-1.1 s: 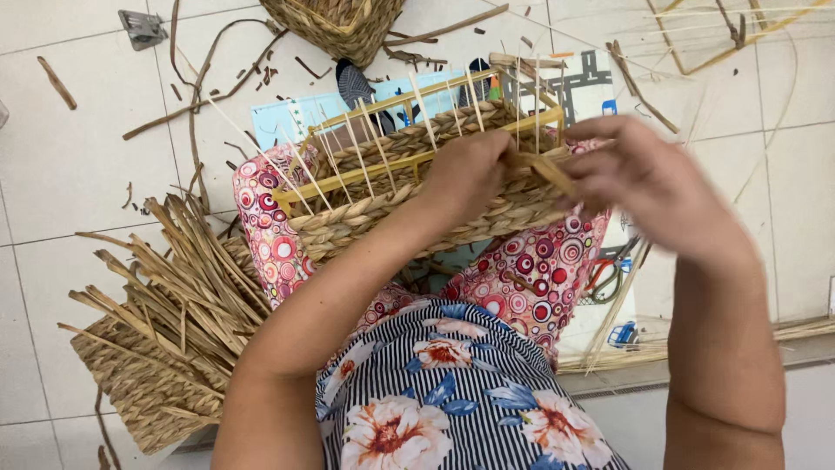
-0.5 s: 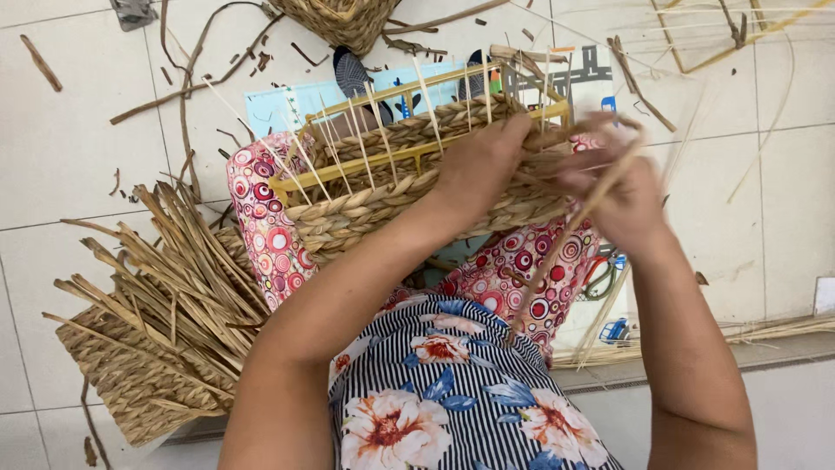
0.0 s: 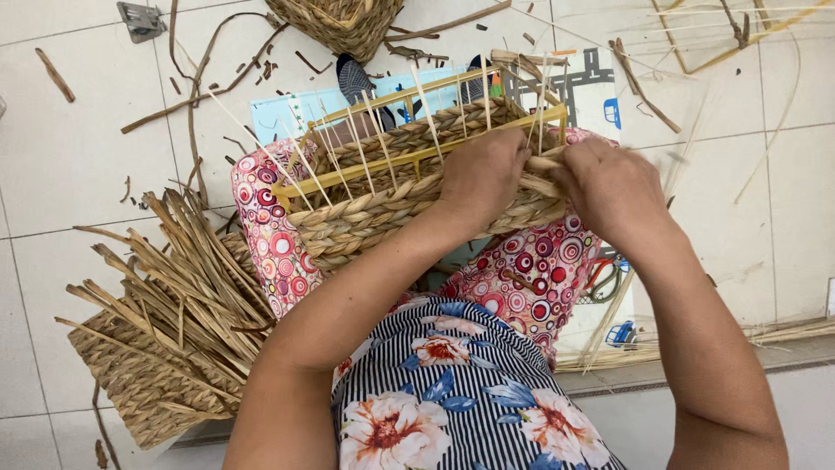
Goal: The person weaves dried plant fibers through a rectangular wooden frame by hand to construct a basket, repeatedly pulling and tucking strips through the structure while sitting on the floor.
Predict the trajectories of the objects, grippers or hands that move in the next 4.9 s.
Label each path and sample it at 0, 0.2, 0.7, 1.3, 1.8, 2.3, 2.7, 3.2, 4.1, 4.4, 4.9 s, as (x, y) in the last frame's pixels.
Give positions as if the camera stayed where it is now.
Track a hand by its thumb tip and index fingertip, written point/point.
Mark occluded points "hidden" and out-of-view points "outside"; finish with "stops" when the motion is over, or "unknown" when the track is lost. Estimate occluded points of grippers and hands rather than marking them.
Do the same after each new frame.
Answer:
long dried fiber strip: (545, 164) (567, 158) (609, 128) (613, 111) (708, 182) (563, 154) (561, 152) (585, 111) (582, 237) (579, 224) (586, 247)
thin dried fiber strip: hidden hidden hidden (538, 178) (566, 204) (563, 199) (562, 188) (560, 175) (692, 104) (566, 125) (566, 159)
left hand: (525, 153)/(515, 157) (536, 151)/(536, 143) (535, 152)/(537, 144) (524, 157)/(520, 155) (533, 151)/(530, 146) (538, 142)/(538, 140) (557, 157)/(550, 153) (547, 138)/(541, 137) (535, 152)/(537, 143) (536, 153)/(540, 148) (535, 165)/(554, 145)
right hand: (555, 173)/(563, 156) (569, 173)/(580, 158) (558, 156)/(560, 147) (550, 138)/(542, 145) (603, 142)/(639, 97) (571, 163)/(580, 162) (561, 156)/(579, 154) (553, 167)/(564, 169) (558, 125)/(555, 124) (571, 122)/(571, 107) (586, 114)/(573, 108)

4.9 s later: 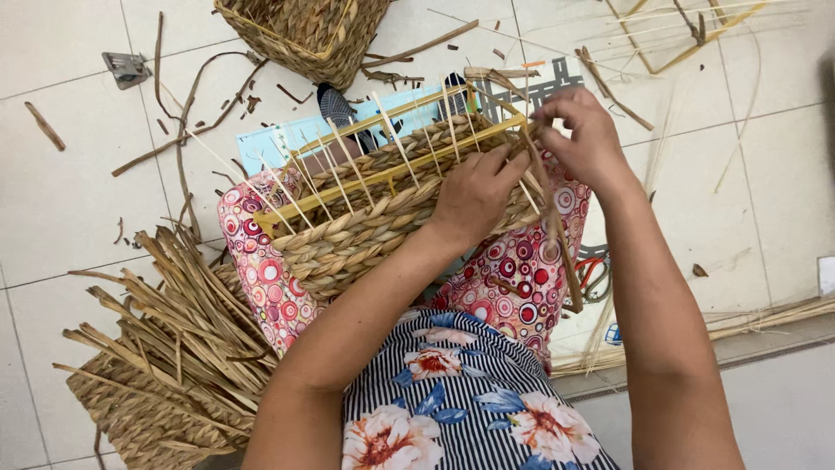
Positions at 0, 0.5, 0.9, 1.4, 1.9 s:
long dried fiber strip: (564, 248) (556, 228) (560, 228) (557, 231) (555, 239)
thin dried fiber strip: (539, 163) (561, 110) (642, 86) (658, 138) (669, 133)
left hand: (507, 173)/(522, 152) (504, 168)/(512, 150) (512, 147)/(514, 148) (539, 142)/(546, 134) (531, 143)/(522, 137)
right hand: (553, 119)/(540, 114) (581, 106)/(574, 95) (550, 119)/(548, 137) (571, 132)/(553, 142) (564, 138)/(546, 145)

